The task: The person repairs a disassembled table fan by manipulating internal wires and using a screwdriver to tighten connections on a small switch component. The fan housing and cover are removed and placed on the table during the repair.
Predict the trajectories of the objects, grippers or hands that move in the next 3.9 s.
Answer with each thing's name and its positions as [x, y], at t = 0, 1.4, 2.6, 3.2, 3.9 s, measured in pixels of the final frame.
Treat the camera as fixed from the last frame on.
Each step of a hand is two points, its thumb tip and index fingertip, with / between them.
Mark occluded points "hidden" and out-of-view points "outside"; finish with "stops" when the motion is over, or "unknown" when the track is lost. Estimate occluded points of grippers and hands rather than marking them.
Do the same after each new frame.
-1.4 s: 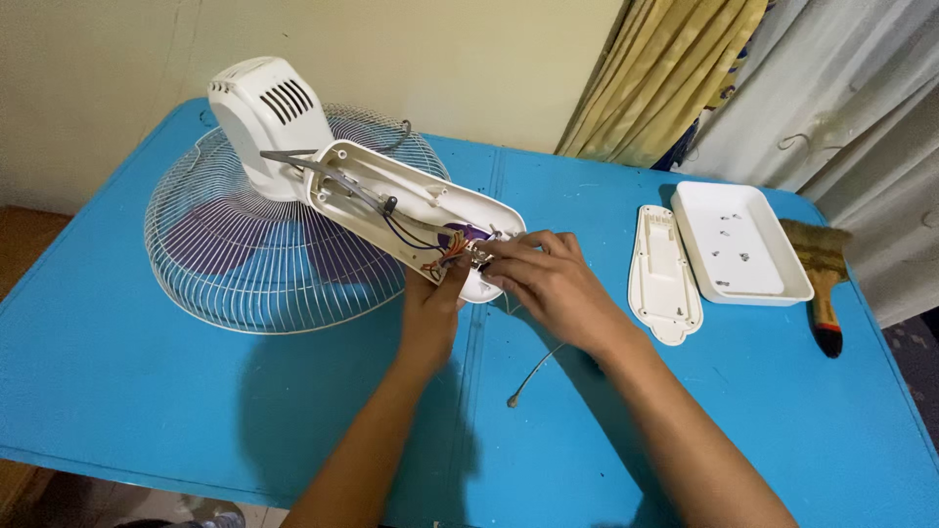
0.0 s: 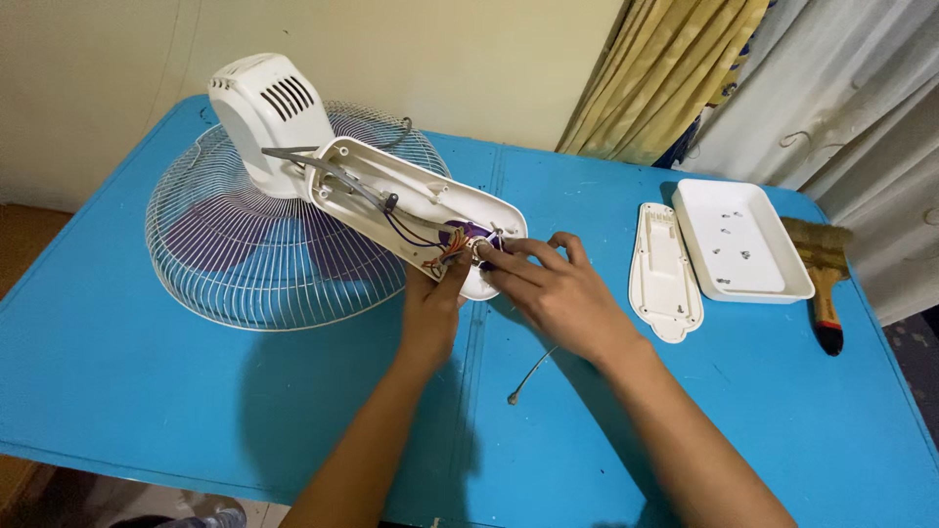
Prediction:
right hand: [505, 297]/[493, 273] [490, 281]/[469, 256] [483, 272]/[484, 257] [486, 255]/[489, 248] [485, 258]/[485, 251]

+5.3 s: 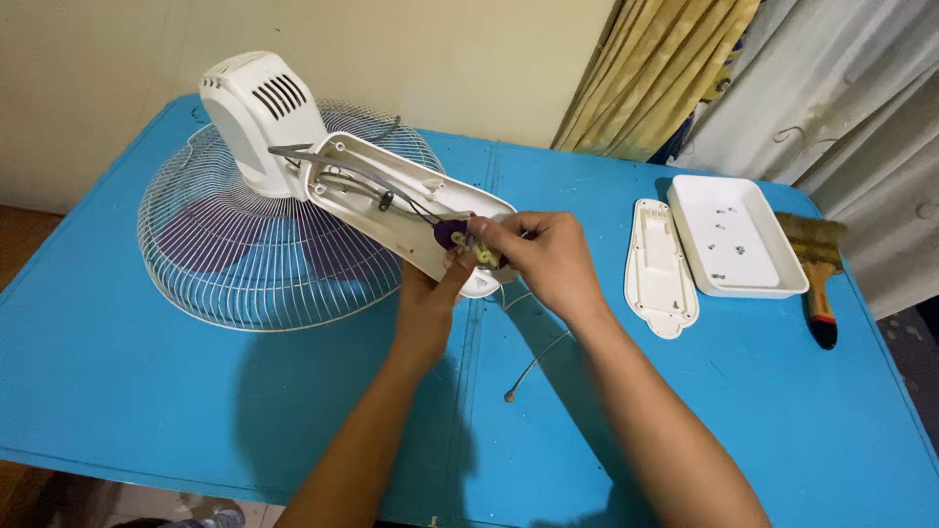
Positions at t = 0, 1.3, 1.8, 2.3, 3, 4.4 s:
small yellow wired switch: [483, 252] [487, 232] [479, 238] stops
left hand: [466, 255]/[450, 228] [442, 244]/[442, 225] [441, 244]/[445, 230] [441, 245]/[442, 226] [445, 246]/[452, 233] [476, 258]/[451, 233]
right hand: [478, 226]/[485, 249] [499, 215]/[498, 214] [493, 230]/[496, 223] [491, 235]/[496, 224] [492, 235]/[496, 225] [487, 235]/[490, 218]

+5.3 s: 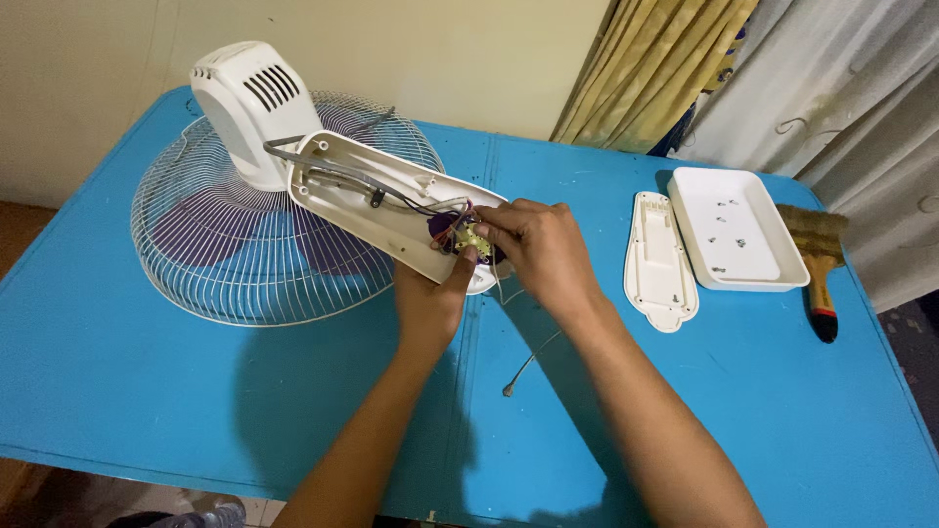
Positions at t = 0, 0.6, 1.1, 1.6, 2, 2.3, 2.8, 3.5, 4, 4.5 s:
left hand: [473, 249]/[452, 224] [471, 251]/[455, 229] [470, 250]/[455, 232] [470, 253]/[419, 227] [470, 252]/[448, 235] stops

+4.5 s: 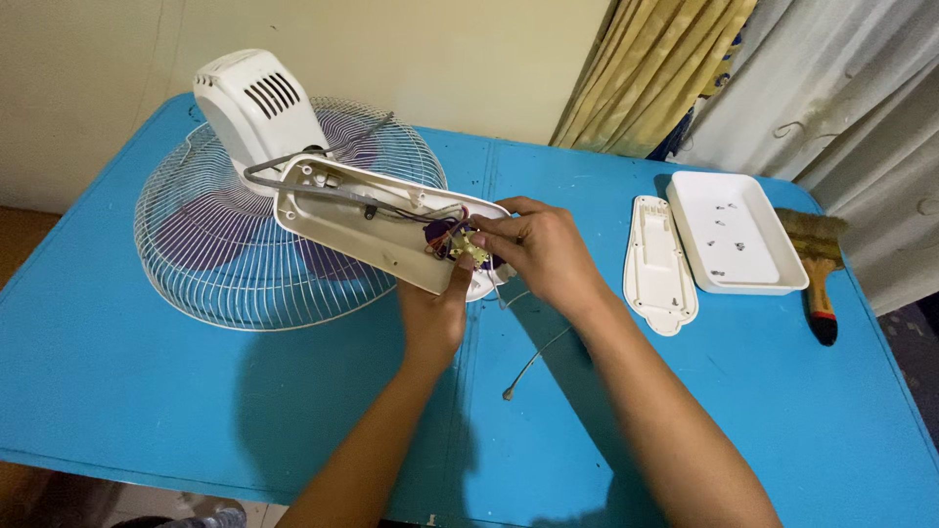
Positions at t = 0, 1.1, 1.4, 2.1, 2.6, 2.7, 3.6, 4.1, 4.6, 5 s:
right hand: [480, 240]/[473, 221] [468, 206]/[465, 209] [469, 206]/[465, 209] [471, 208]/[468, 210] [468, 207]/[470, 199] [468, 208]/[468, 202] [487, 251]/[473, 217] [487, 270]/[488, 251] [471, 301]/[467, 277] [480, 276]/[484, 255]

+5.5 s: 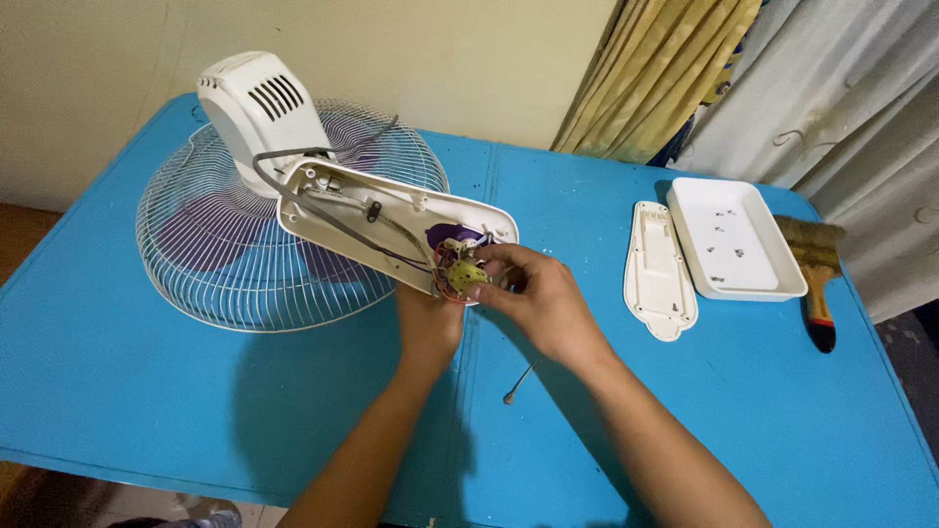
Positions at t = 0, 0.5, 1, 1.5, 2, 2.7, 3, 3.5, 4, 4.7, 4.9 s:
small yellow wired switch: [464, 274] [461, 276] [466, 280] [469, 272] [472, 266] [477, 257] [492, 236] [493, 237] [489, 241] [491, 241] [494, 233]
right hand: [471, 295]/[477, 259] [475, 291]/[480, 269] [477, 297]/[479, 277] [500, 248]/[503, 295] [488, 267]/[492, 286] [494, 251]/[492, 270] [516, 229]/[508, 246] [516, 232]/[505, 246] [512, 235]/[499, 250] [512, 233]/[500, 249] [515, 224]/[505, 243]

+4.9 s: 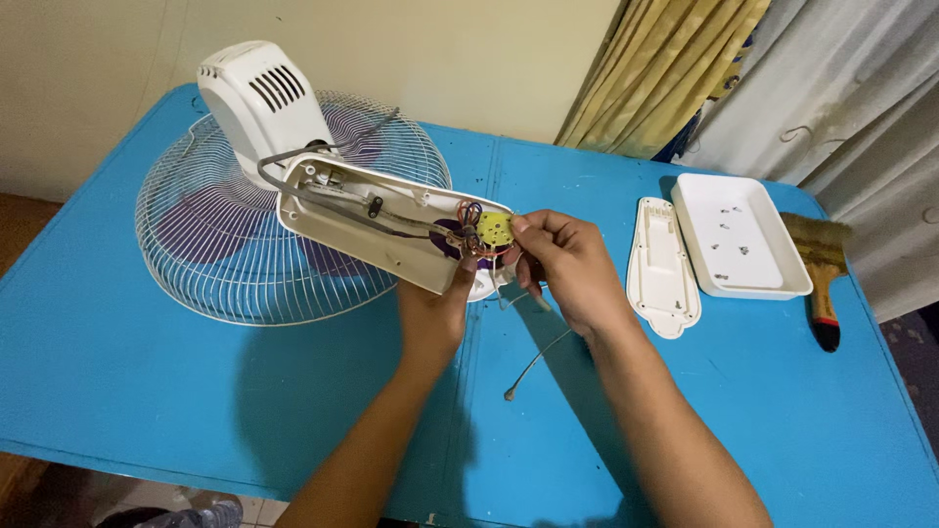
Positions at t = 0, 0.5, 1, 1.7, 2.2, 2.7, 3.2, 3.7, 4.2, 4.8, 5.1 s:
small yellow wired switch: [496, 229] [482, 221] [473, 237] [477, 246] stops
right hand: [518, 220]/[507, 239] [510, 204]/[487, 223] [477, 248]/[490, 220] [485, 241]/[495, 201] [477, 236]/[505, 205] [479, 235]/[498, 212] [484, 263]/[488, 224] stops

